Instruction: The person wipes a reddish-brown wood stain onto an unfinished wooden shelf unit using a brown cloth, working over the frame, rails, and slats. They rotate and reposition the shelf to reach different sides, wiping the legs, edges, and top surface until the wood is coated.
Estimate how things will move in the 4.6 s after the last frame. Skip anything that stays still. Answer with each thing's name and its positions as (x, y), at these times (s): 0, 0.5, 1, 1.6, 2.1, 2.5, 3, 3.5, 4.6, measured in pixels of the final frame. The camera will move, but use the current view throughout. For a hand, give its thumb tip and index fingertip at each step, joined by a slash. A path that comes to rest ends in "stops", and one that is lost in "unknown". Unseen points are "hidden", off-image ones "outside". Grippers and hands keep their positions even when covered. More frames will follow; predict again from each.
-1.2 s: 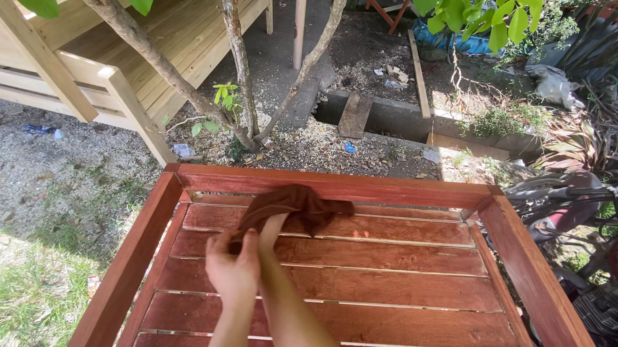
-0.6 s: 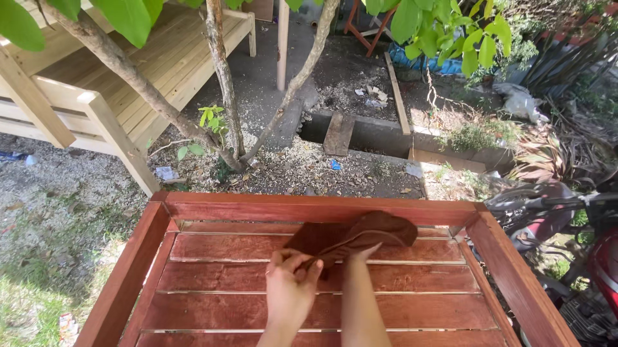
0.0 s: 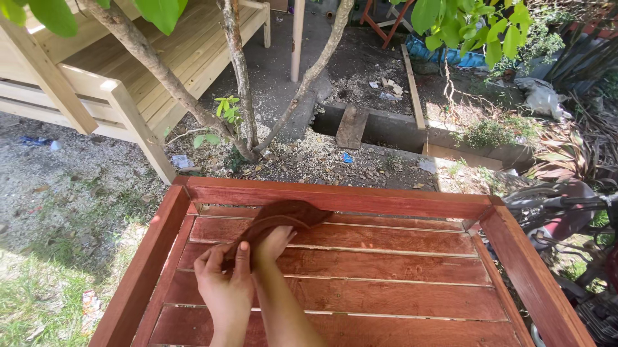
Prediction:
brown cloth: (278, 220) (304, 244) (440, 253) (334, 216) (218, 231) (304, 212) (249, 219) (256, 218) (255, 219)
left hand: (244, 244)/(235, 246) (246, 233)/(242, 239) (325, 251)/(325, 246) (246, 256)/(245, 250) (202, 266)/(198, 256) (223, 246)/(223, 237) (214, 258)/(216, 251) (210, 260)/(212, 252) (241, 259)/(242, 251)
right hand: (294, 217)/(290, 210) (322, 233)/(327, 213) (434, 237)/(449, 216) (311, 188)/(322, 182) (205, 204)/(200, 198) (295, 204)/(302, 188) (230, 204)/(222, 192) (270, 207)/(259, 193) (264, 209)/(249, 197)

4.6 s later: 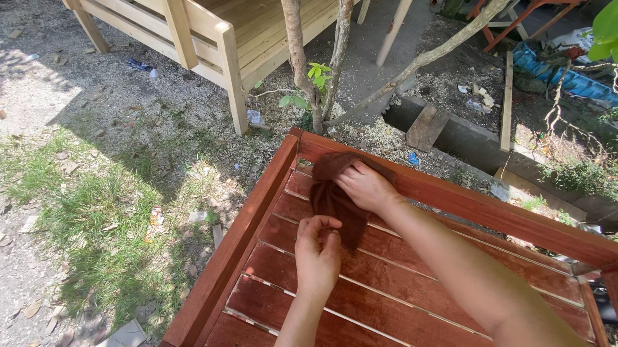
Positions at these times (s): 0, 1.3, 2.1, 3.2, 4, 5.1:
brown cloth: (338, 196) (511, 277) (326, 219) (323, 221) (319, 219) (366, 240)
left hand: (332, 232)/(336, 225) (454, 302)/(438, 280) (309, 251)/(301, 222) (302, 254)/(293, 230) (297, 255)/(296, 237) (358, 263)/(358, 248)
right hand: (349, 189)/(337, 173) (524, 290)/(541, 264) (295, 176)/(305, 161) (289, 189)/(304, 161) (288, 196)/(301, 170) (353, 215)/(367, 194)

